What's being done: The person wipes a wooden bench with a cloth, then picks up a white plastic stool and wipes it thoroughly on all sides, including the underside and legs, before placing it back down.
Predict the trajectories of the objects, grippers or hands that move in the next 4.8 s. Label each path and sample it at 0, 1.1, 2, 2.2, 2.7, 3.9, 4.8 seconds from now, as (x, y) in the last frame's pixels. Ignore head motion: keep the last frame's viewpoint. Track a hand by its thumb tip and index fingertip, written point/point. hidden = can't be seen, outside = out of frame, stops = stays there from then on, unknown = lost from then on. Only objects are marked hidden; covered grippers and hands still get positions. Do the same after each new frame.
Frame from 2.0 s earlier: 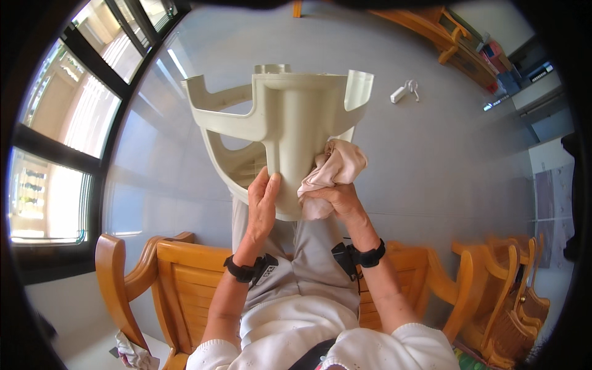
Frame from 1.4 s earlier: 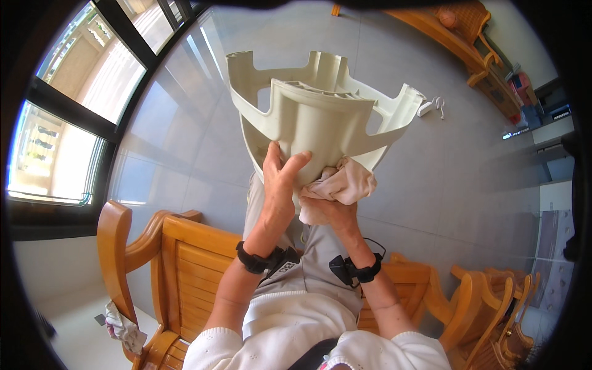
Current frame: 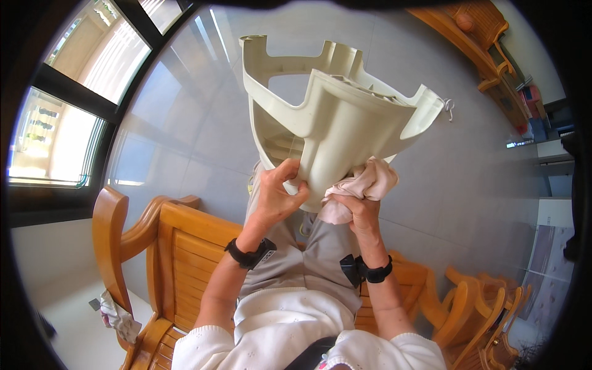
white plastic stool: (328, 125) (322, 119) (325, 118) (320, 116) (323, 113) (329, 118) (329, 116)
pale pink cloth: (363, 187) (358, 155) (351, 159) (360, 124) (350, 149) (363, 148) (357, 133)
left hand: (301, 182)/(302, 168) (300, 156)/(321, 149) (280, 157)/(300, 143) (292, 159)/(301, 140) (295, 163)/(312, 149) (316, 180)/(333, 151) (330, 183)/(335, 158)
right hand: (334, 196)/(344, 173) (335, 147)/(352, 126) (337, 163)/(362, 130) (341, 116)/(387, 86) (327, 157)/(337, 132) (343, 152)/(354, 129) (343, 128)/(366, 101)

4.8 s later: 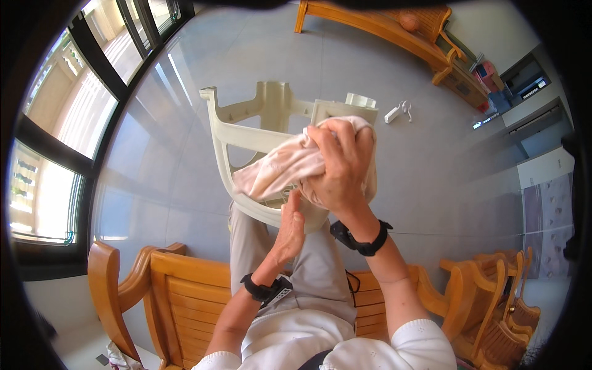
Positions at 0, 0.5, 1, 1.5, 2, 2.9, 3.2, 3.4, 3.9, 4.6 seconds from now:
pale pink cloth: (310, 159) (310, 155) (304, 158) (330, 175) (337, 206) (310, 179) (305, 182) (297, 198) (311, 180) (322, 191)
left hand: (298, 209)/(301, 184) (303, 212)/(306, 187) (299, 215)/(295, 196) (317, 212)/(310, 184) (307, 211)/(302, 195) (310, 216)/(298, 188) (309, 215)/(299, 190) (309, 212)/(301, 192) (308, 214)/(296, 184) (305, 211)/(300, 190)
right hand: (297, 158)/(311, 130) (292, 155)/(292, 142) (249, 166)/(251, 162) (322, 181)/(321, 160) (348, 202)/(351, 179) (297, 186)/(320, 144) (299, 192)/(314, 152) (301, 205)/(306, 173) (311, 183)/(321, 145) (320, 196)/(335, 161)

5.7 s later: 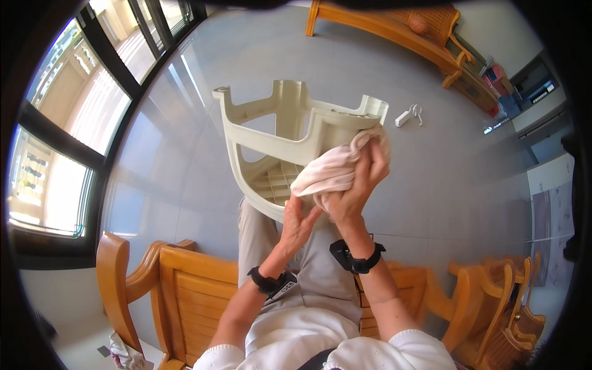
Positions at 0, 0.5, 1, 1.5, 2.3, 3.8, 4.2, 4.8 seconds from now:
pale pink cloth: (338, 166) (321, 165) (318, 175) (323, 160) (294, 153) (307, 153) (318, 167) (315, 171)
left hand: (321, 205)/(310, 187) (324, 205)/(311, 182) (323, 202)/(317, 179) (341, 205)/(332, 193) (331, 196)/(328, 189) (333, 194)/(325, 179) (334, 197)/(329, 179) (338, 201)/(333, 185)
right hand: (337, 160)/(364, 137) (305, 160)/(318, 137) (305, 179)/(310, 157) (318, 151)/(319, 141) (284, 131)/(286, 127) (281, 146)/(279, 135) (327, 155)/(323, 134) (320, 155)/(318, 139)

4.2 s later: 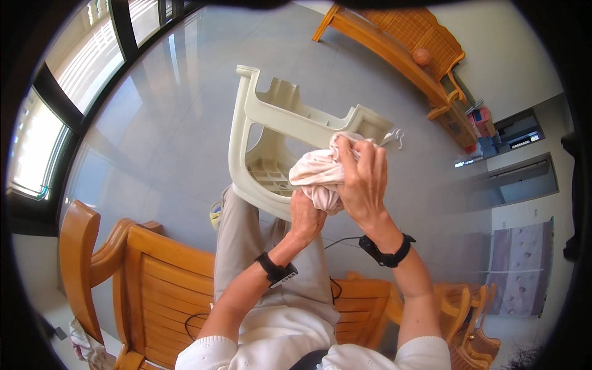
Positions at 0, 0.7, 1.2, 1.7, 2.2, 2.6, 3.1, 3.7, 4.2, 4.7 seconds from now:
pale pink cloth: (328, 170) (325, 172) (301, 134) (321, 170) (304, 141) (321, 164) (306, 145) (325, 160) (353, 146) (286, 190)
left hand: (325, 201)/(324, 183) (328, 206)/(327, 189) (325, 205)/(323, 190) (329, 196)/(327, 179) (311, 193)/(306, 185) (319, 191)/(314, 177) (303, 197)/(294, 182) (285, 178)/(277, 164) (279, 162)/(285, 171) (237, 146)/(254, 144)
right hand: (338, 160)/(340, 140) (332, 158)/(335, 144) (255, 140)/(256, 133) (330, 162)/(327, 141) (261, 144)/(265, 128) (326, 161)/(329, 135) (264, 147)/(261, 130) (340, 151)/(355, 135) (340, 136)/(365, 126) (267, 209)/(266, 193)

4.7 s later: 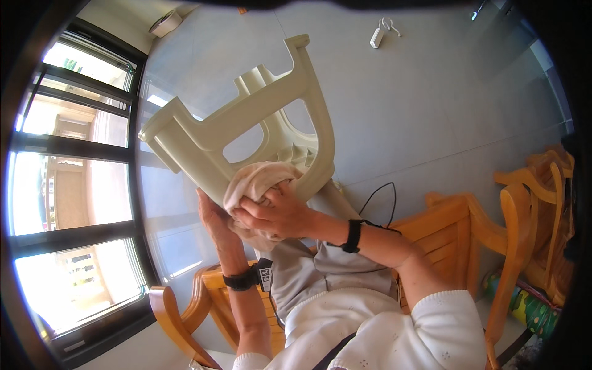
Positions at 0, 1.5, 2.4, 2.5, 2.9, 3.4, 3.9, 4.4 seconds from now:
white plastic stool: (248, 134) (230, 145) (223, 125) (219, 129) (225, 133) (234, 138) (231, 140) (228, 141)
pale pink cloth: (257, 192) (293, 158) (440, 114) (402, 125) (366, 136) (327, 161) (318, 162) (320, 158)
left hand: (197, 189)/(213, 173) (196, 183)/(207, 173) (176, 187)/(192, 167) (176, 191)/(194, 166) (185, 202)/(202, 178) (212, 203)/(232, 178) (216, 212)/(229, 183) (217, 219)/(229, 186)
right hand: (251, 219)/(237, 211) (293, 160)/(288, 160) (395, 115)/(407, 92) (385, 117)/(399, 95) (340, 146)/(353, 113) (315, 142)/(323, 124) (313, 134)/(324, 123) (315, 127)/(329, 117)

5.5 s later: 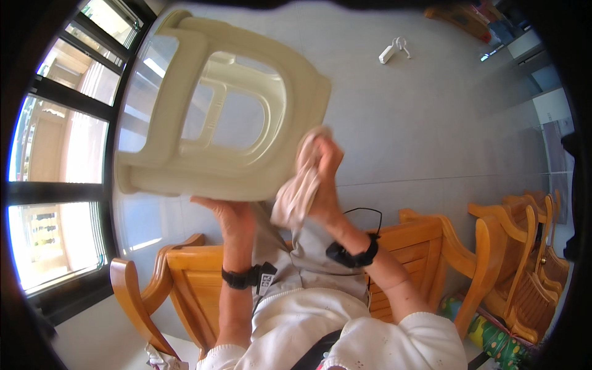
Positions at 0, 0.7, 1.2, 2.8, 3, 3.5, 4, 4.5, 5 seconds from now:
white plastic stool: (222, 113) (232, 127) (247, 137) (265, 120) (258, 124) (258, 124) (254, 127) (260, 128) (255, 128)
pale pink cloth: (302, 180) (335, 126) (303, 104) (380, 109) (301, 95) (333, 87) (346, 85) (362, 122) (337, 110)
left hand: (189, 197)/(206, 166) (203, 204)/(200, 192) (225, 194)/(224, 195) (314, 191)/(296, 185) (314, 190)/(296, 185) (314, 190)/(293, 186) (307, 195)/(285, 193) (307, 206)/(289, 201) (306, 202)/(286, 199)
right hand: (289, 171)/(318, 133) (325, 110)/(328, 83) (295, 86)/(306, 43) (368, 88)/(383, 70) (308, 57)/(329, 26) (333, 60)/(329, 31) (342, 56)/(337, 38) (357, 92)/(374, 69) (333, 75)/(346, 47)

